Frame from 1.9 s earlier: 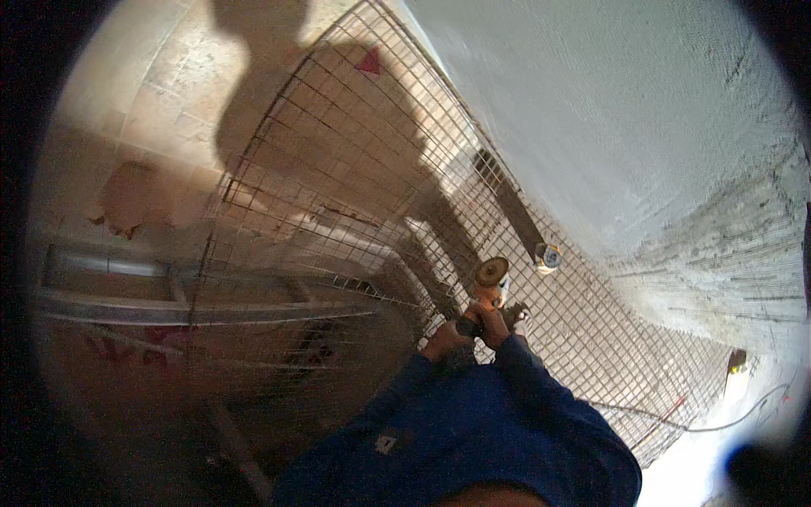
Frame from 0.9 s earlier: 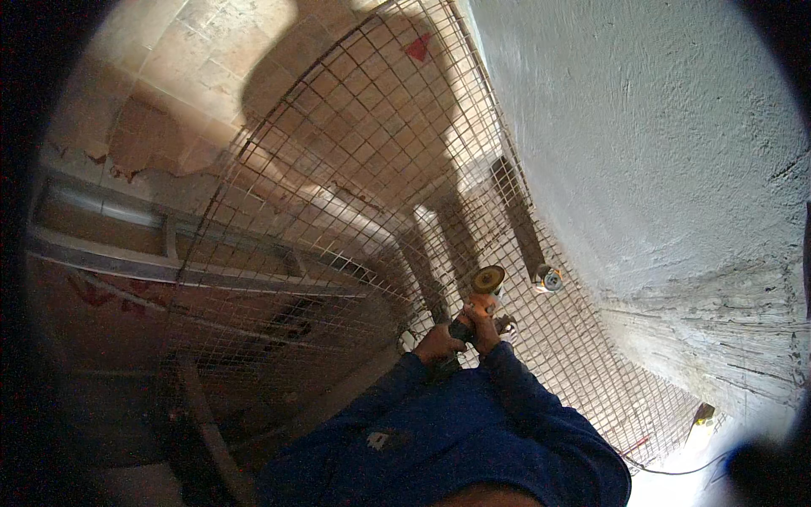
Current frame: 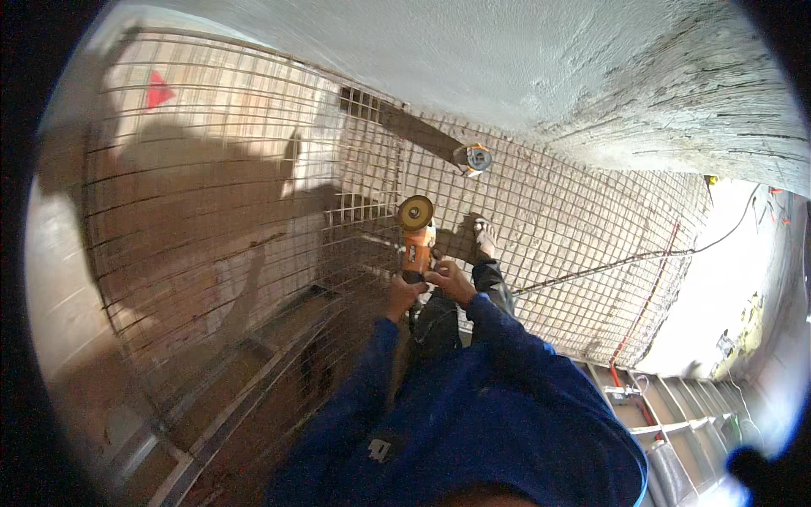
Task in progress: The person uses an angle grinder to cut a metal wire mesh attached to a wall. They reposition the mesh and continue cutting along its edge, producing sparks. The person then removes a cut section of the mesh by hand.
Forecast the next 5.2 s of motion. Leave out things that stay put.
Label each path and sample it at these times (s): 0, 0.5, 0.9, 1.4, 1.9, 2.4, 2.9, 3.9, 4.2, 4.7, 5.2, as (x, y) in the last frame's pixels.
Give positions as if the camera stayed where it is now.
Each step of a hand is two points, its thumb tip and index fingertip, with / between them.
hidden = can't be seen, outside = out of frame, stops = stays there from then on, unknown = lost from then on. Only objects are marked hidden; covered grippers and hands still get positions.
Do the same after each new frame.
orange angle grinder: (416, 247) (434, 207) (444, 186) stops
left hand: (424, 285)/(413, 287) (434, 236)/(427, 241) (444, 204)/(437, 206) (446, 208)/(439, 212) (447, 253)/(442, 251) (365, 283)/(363, 285) (410, 291)/(411, 290) (451, 265)/(444, 271) (460, 230)/(447, 235) (570, 205)/(552, 207) (770, 360)/(760, 356)
right hand: (424, 273)/(439, 263) (483, 314)/(497, 304) (492, 313)/(504, 302) (493, 309)/(506, 295) (490, 311)/(503, 302) (527, 336)/(531, 333) (541, 320)/(550, 311) (578, 286)/(578, 279) (592, 272)/(587, 268) (608, 300)/(594, 303) (653, 292)/(646, 292)

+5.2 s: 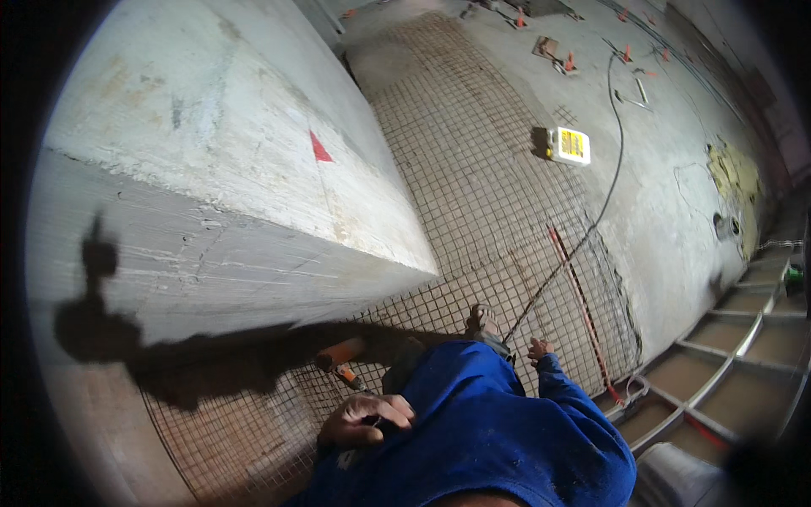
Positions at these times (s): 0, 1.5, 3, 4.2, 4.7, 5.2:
left hand: (383, 433)/(408, 425) (429, 399)/(421, 402) (453, 418)/(457, 420) (417, 482)/(420, 486) (379, 473)/(381, 469) (365, 481)/(369, 478)
right hand: (529, 336)/(529, 338) (522, 327)/(523, 321) (522, 317)/(522, 315) (427, 371)/(435, 361) (414, 369)/(422, 366) (362, 366)/(373, 361)

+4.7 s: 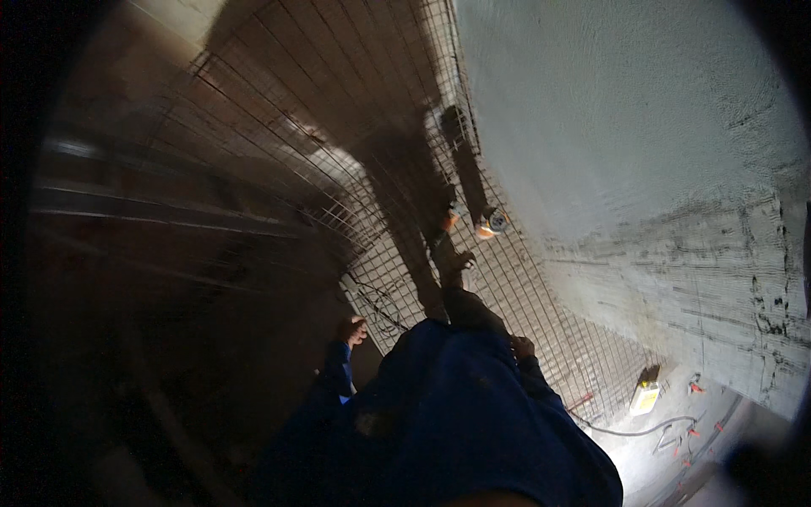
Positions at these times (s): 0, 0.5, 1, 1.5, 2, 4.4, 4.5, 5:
orange angle grinder: (451, 218) (451, 218) (451, 218) (451, 218) (446, 221) (385, 221) (387, 220) (385, 214)
left hand: (363, 320)/(368, 318) (347, 308)/(352, 310) (371, 234)/(371, 234) (417, 253)/(412, 248) (443, 240)/(436, 236) (348, 257)/(350, 252) stops
right hand: (510, 336)/(510, 338) (506, 278)/(507, 284) (446, 317)/(450, 326) (406, 320)/(426, 322) (421, 322)/(437, 322) (385, 229)/(375, 229) (387, 229)/(376, 228) (399, 224)/(388, 215)

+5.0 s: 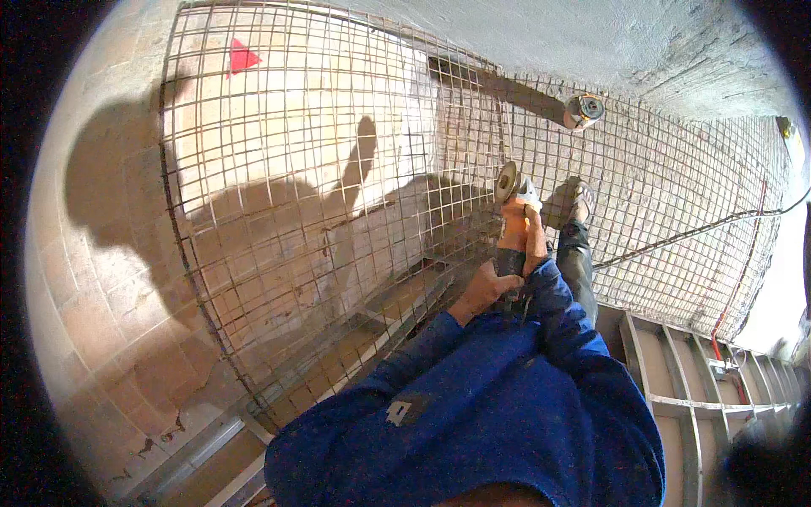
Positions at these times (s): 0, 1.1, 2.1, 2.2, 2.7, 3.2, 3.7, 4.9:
orange angle grinder: (514, 222) (454, 128) (466, 130) (467, 130) (427, 109) stops
left hand: (520, 282)/(514, 273) (474, 195)/(461, 194) (476, 187)/(466, 188) (477, 188)/(466, 188) (449, 162)/(442, 165) (444, 157)/(439, 158) (445, 160)/(438, 161) (450, 162)/(447, 170)
right hand: (528, 207)/(508, 209) (445, 150)/(449, 146) (455, 149)/(459, 144) (456, 149)/(460, 144) (417, 128)/(425, 124) (412, 127)/(420, 122) (412, 126)/(416, 120) (415, 137)/(411, 128)

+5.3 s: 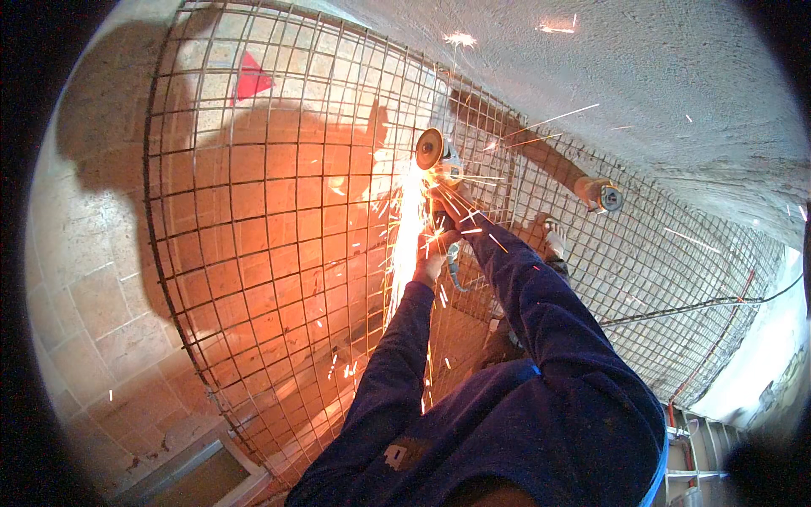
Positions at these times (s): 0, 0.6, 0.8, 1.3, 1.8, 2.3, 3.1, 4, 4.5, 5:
orange angle grinder: (441, 176) (452, 172) (453, 160) (444, 155) (445, 153) (444, 154) (441, 160) (449, 137) stops
left hand: (445, 228)/(451, 230) (464, 229)/(457, 228) (466, 218)/(457, 218) (461, 211)/(454, 210) (463, 210)/(458, 205) (461, 208)/(460, 201) (461, 218)/(458, 215) (468, 193)/(457, 195) stops
right hand: (431, 186)/(428, 189) (436, 187)/(439, 177) (438, 174)/(443, 166) (431, 170)/(436, 162) (432, 170)/(432, 170) (433, 171)/(431, 164) (432, 175)/(432, 174) (436, 151)/(441, 147) (436, 151)/(437, 153) (436, 150)/(435, 153)

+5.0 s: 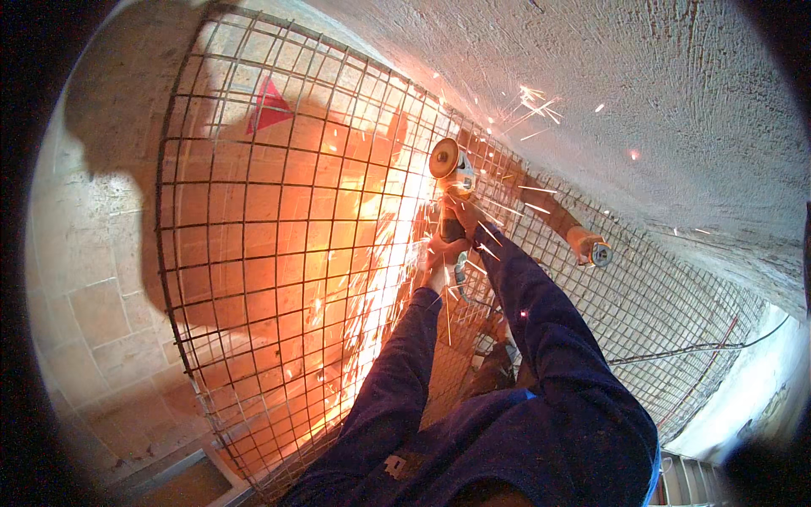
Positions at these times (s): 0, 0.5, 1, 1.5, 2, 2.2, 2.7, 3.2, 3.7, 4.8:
orange angle grinder: (454, 185) (455, 185) (464, 188) (464, 166) (461, 164) (460, 164) (461, 161) (459, 165) (470, 152) (463, 149)
left hand: (464, 240)/(461, 238) (470, 240)/(463, 239) (473, 244)/(461, 245) (475, 224)/(462, 227) (475, 219)/(464, 215) (477, 215)/(468, 216) (474, 224)/(467, 222) (475, 220)/(466, 218) (482, 209)/(471, 209) (480, 205)/(476, 205)
right hand: (441, 197)/(439, 199) (444, 194)/(442, 195) (448, 199)/(452, 195) (449, 178)/(453, 174) (447, 176)/(450, 174) (447, 176)/(448, 175) (450, 175)/(447, 174) (445, 179)/(446, 182) (455, 163)/(459, 158) (454, 167)/(452, 159)

